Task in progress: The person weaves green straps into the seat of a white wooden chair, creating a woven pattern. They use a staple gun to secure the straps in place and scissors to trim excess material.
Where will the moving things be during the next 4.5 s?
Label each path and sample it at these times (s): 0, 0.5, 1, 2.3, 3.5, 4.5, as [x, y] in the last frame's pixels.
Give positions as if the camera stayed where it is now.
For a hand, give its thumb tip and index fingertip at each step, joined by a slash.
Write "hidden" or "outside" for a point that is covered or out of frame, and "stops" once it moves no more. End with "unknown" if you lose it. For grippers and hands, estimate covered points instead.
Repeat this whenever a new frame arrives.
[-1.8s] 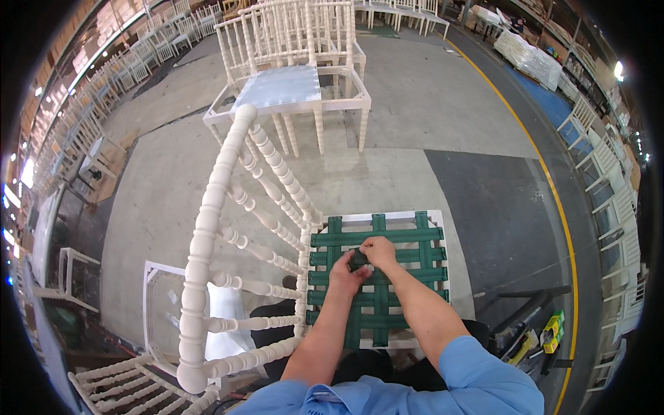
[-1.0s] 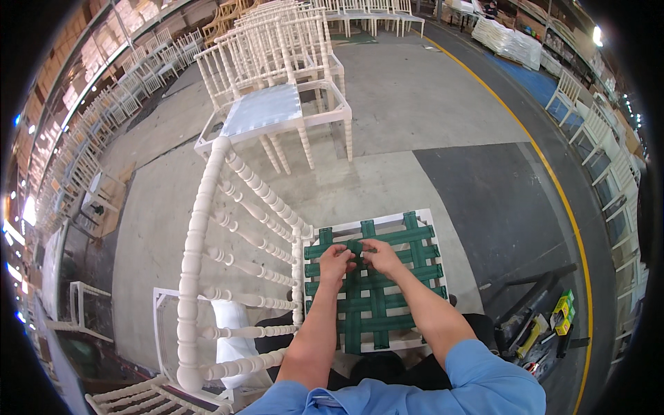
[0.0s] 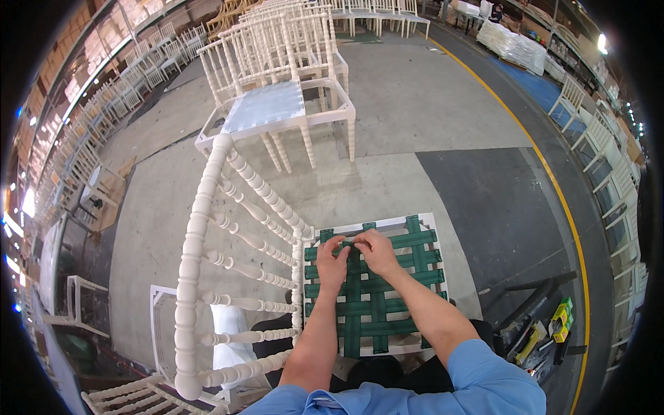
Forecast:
yellow pneumatic staple gun: [531, 341] [531, 341] [531, 341] [534, 340] [356, 241] [346, 243]
long green webbing strap: [351, 251] [350, 249] [353, 244] [351, 287] [357, 289] [357, 290]
right hand: [356, 244]/[356, 239] [352, 228]/[353, 227] [350, 223]/[351, 221] [528, 339]/[531, 338] [350, 224]/[356, 232] [344, 228]/[350, 236]

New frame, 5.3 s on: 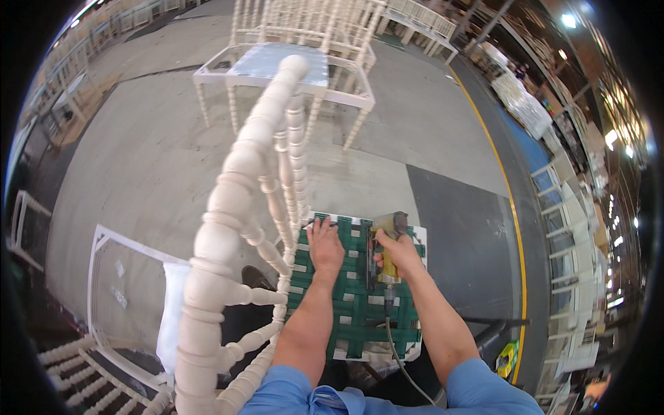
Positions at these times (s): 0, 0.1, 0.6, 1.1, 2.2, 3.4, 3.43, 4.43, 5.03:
yellow pneumatic staple gun: [387, 249] [416, 270] [484, 361] [478, 363] [471, 390] stops
long green webbing strap: [344, 290] [344, 290] [344, 290] [344, 290] [344, 358] [330, 343] [329, 342] [334, 326] [324, 336]
left hand: [336, 235]/[336, 230] [334, 235]/[333, 228] [330, 307]/[333, 311] [325, 325]/[306, 327] [341, 332]/[327, 329] [316, 343]/[317, 345] [320, 344]/[319, 347] [333, 334]/[340, 343] [317, 335]/[324, 335]
right hand: [376, 230]/[376, 236] [407, 248]/[404, 251] [493, 346]/[485, 348] [486, 357]/[485, 359] [414, 368]/[419, 355] [323, 356]/[326, 356] [323, 353]/[326, 354] [331, 322]/[325, 324] [335, 306]/[328, 305]

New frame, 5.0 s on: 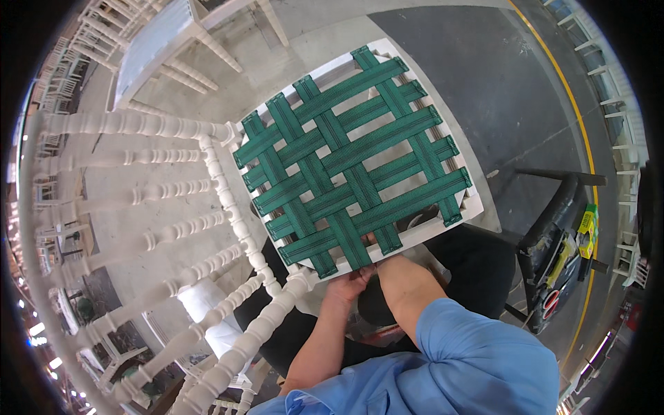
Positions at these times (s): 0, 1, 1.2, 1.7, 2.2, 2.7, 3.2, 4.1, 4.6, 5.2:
yellow pneumatic staple gun: [560, 259] [560, 259] [560, 259] [557, 256] [540, 278] [398, 291] [389, 295] [441, 330] [412, 320] [389, 298]
long green webbing strap: [353, 249] [336, 240] [334, 232] [331, 234] [379, 244] [380, 237] [377, 235] [375, 252] [365, 275] [365, 255]
left hand: [350, 248]/[360, 243] [333, 219]/[349, 217] [338, 215]/[354, 213] [335, 213]/[351, 209] [332, 215]/[348, 208] [332, 217]/[347, 209] [331, 219]/[347, 209] [368, 246]/[365, 246] [351, 240]/[361, 241] [345, 220]/[362, 226]
right hand: [360, 200]/[352, 204] [376, 269]/[376, 269] [428, 282]/[422, 282] [554, 252]/[557, 253] [539, 257]/[537, 259] [379, 278]/[387, 270] [370, 283]/[384, 270] [428, 292]/[427, 286] [395, 288]/[399, 281] [375, 274]/[386, 267]

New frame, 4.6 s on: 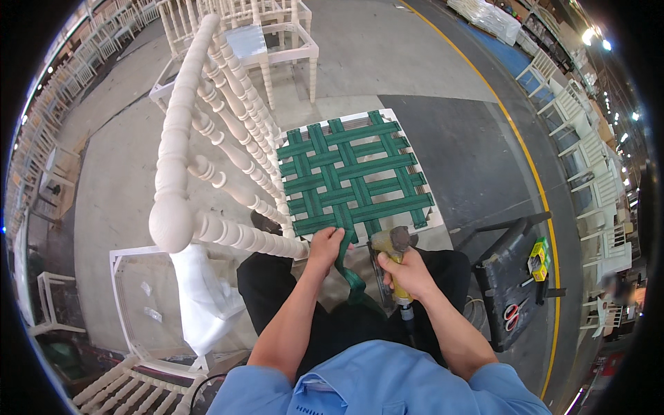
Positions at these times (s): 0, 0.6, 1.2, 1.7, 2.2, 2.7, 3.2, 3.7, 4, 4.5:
yellow pneumatic staple gun: [394, 264] [375, 255] [367, 260] [518, 262] [513, 281] [514, 250] stops
red-handled scissors: [513, 314] [513, 314] [513, 314] [513, 314] [513, 314] [511, 318] [485, 274] [374, 246] [388, 235] [517, 318]
long green webbing strap: [348, 268] [349, 253] [348, 246] [340, 281] [341, 284] [345, 285] [351, 270] stops
left hand: [343, 231]/[350, 237] [340, 219]/[351, 228] [342, 217]/[352, 226] [342, 244]/[334, 236] [339, 252]/[329, 239] [343, 255]/[333, 242] [334, 231]/[336, 233] [334, 227]/[341, 231] [334, 229]/[341, 231] [359, 243]/[356, 234]
right hand: [378, 255]/[379, 257] [361, 254]/[368, 255] [356, 257]/[363, 258] [503, 247]/[500, 249] [514, 266]/[507, 273] [508, 314]/[515, 312] [476, 279]/[485, 260] [377, 254]/[372, 237] [391, 246]/[390, 229] [510, 315]/[518, 318]

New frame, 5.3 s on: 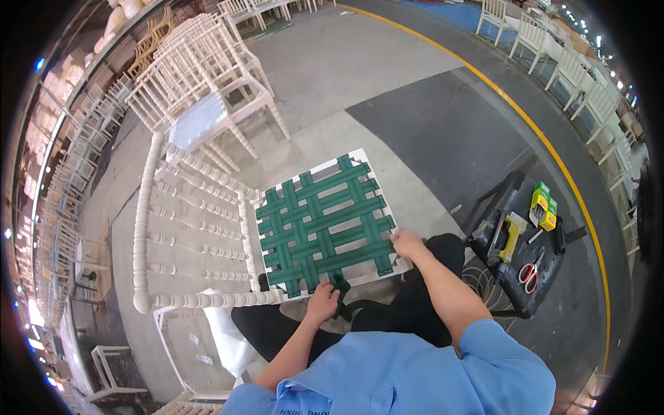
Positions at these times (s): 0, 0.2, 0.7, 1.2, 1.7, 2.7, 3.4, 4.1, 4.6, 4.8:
long green webbing strap: [343, 303] [330, 295] [320, 266] [314, 262] [346, 288] [358, 274] [348, 247] [351, 248] [348, 228] [345, 225]
left hand: [338, 291]/[332, 288] [317, 274]/[319, 282] [294, 271]/[303, 267] [283, 222]/[293, 218] [339, 266]/[346, 262] [364, 286]/[368, 279] [321, 202]/[331, 198] [329, 218]/[338, 219] [362, 265]/[363, 261] [327, 209]/[321, 197]
right hand: [389, 236]/[398, 237] [382, 238]/[390, 228] [352, 272]/[341, 253] [351, 310]/[346, 294] [383, 293]/[381, 281] [348, 235]/[350, 232] [345, 203]/[344, 200] [341, 189]/[343, 189] [338, 183]/[339, 186] [336, 185]/[336, 189]

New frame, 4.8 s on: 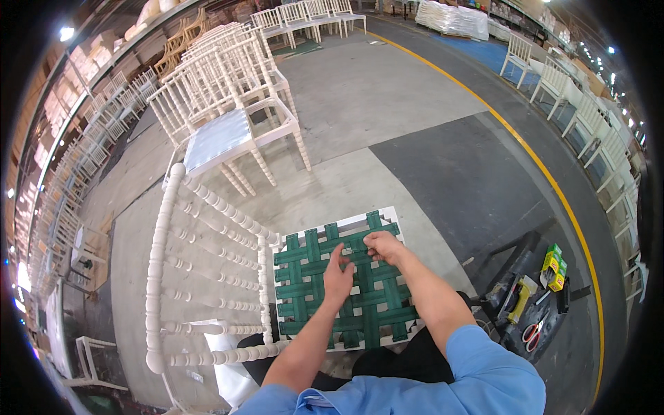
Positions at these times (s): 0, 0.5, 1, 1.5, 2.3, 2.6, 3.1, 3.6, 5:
yellow pneumatic staple gun: [520, 298] [520, 298] [520, 298] [520, 298] [520, 298] [520, 298] [522, 301] [475, 246] [359, 232]
left hand: [351, 264]/[346, 251] [349, 243]/[348, 243] [350, 240]/[350, 241] [353, 242]/[348, 236] [360, 238]/[352, 222] [361, 238]/[352, 221] [359, 237]/[351, 220] [359, 236]/[352, 221] [357, 240]/[352, 230]
right hand: [361, 239]/[361, 241] [361, 237]/[359, 238] [361, 239]/[360, 234] [361, 236]/[360, 233] [356, 219]/[357, 218] [454, 231]/[453, 229] [518, 304]/[523, 307] [470, 241]/[472, 236] [353, 223]/[358, 229]

